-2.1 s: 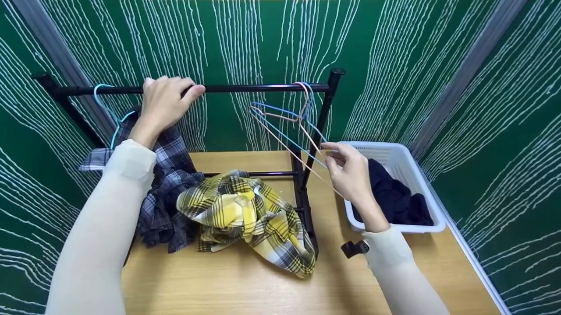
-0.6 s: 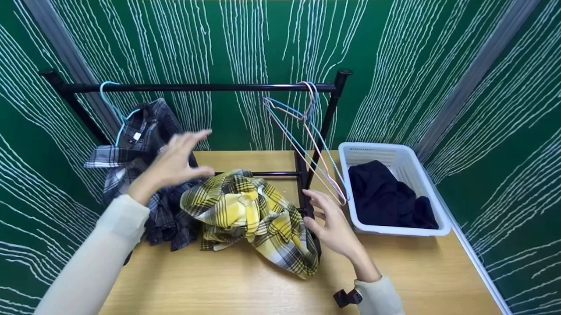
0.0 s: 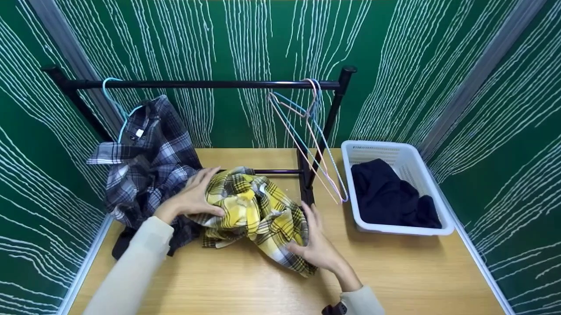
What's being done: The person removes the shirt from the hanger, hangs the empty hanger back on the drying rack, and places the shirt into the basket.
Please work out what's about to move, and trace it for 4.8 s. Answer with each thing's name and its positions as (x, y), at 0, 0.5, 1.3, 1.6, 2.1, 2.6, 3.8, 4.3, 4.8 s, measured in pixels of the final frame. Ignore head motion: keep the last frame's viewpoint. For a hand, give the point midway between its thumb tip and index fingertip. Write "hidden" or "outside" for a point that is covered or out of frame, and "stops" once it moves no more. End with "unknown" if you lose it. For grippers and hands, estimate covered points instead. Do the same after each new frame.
yellow plaid shirt: (254, 216) (257, 217) (261, 215) (262, 216) (262, 216) (284, 215) (375, 200) (409, 191) (403, 173)
left hand: (235, 188) (246, 202) (254, 221) (257, 210) (257, 210) (278, 208) (369, 190) (408, 182) (405, 179)
right hand: (305, 221) (294, 229) (285, 214) (282, 217) (289, 218) (309, 218) (402, 200) (441, 192) (446, 175)

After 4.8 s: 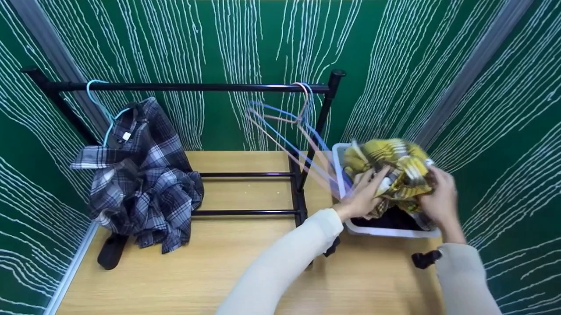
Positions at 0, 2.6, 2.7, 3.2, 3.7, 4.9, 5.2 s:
yellow plaid shirt: (393, 175) (376, 183) (376, 183) (369, 183) (380, 187) stops
left hand: (395, 181) (376, 208) (368, 208) (309, 200) (265, 185) (126, 128) (105, 113)
right hand: (434, 177) (398, 197) (399, 194) (389, 177) (344, 202) (299, 214) (302, 213)

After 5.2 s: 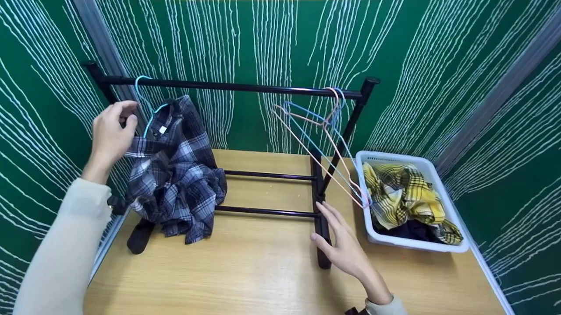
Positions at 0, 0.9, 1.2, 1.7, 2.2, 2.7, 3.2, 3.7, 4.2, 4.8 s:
dark gray plaid shirt: (174, 172) (177, 170) (183, 171) (189, 172) (196, 174) (194, 174) (196, 177) (202, 174) (213, 170) (231, 168)
turquoise hanger: (152, 119) (157, 118) (166, 119) (185, 122) (197, 122) (186, 122) (189, 124) (197, 121) (203, 114) (215, 108)
left hand: (148, 107) (174, 105) (183, 109) (201, 111) (213, 112) (201, 111) (195, 113) (198, 108) (204, 99) (216, 97)

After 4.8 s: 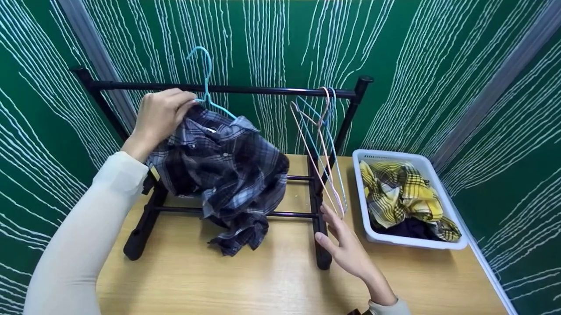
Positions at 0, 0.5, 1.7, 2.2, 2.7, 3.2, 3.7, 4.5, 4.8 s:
dark gray plaid shirt: (226, 171) (244, 182) (263, 197) (269, 204) (272, 200) (271, 202) (273, 203) stops
turquoise hanger: (208, 111) (227, 127) (263, 162) (270, 169) (275, 165) stops
left hand: (209, 99) (228, 114) (260, 152) (264, 161) (245, 162) (243, 168) (253, 165) (272, 159) (275, 156)
right hand: (330, 216) (326, 209) (313, 168) (314, 175) (321, 172) (322, 175) (319, 177) stops

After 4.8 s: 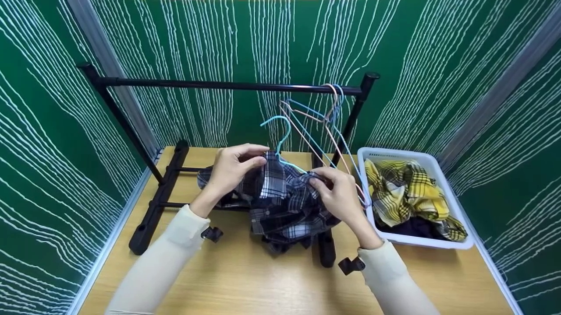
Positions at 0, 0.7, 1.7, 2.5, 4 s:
turquoise hanger: (279, 164) (273, 163) (263, 160) stops
left hand: (279, 153) (282, 153) (269, 149) stops
right hand: (321, 175) (317, 175) (336, 177) (346, 180) (348, 186)

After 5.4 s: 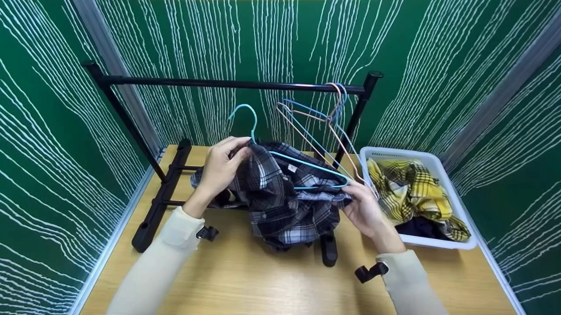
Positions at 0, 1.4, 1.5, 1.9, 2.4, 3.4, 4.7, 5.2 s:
turquoise hanger: (263, 157) (266, 160) (266, 161) (270, 162) (276, 165) (302, 165) (324, 163) (332, 163)
left hand: (263, 143) (267, 147) (269, 148) (274, 151) (281, 153) (278, 153) (267, 153) (265, 154)
right hand: (350, 182) (335, 162) (330, 163) (317, 169) (317, 172) (347, 166) (370, 165) (378, 164)

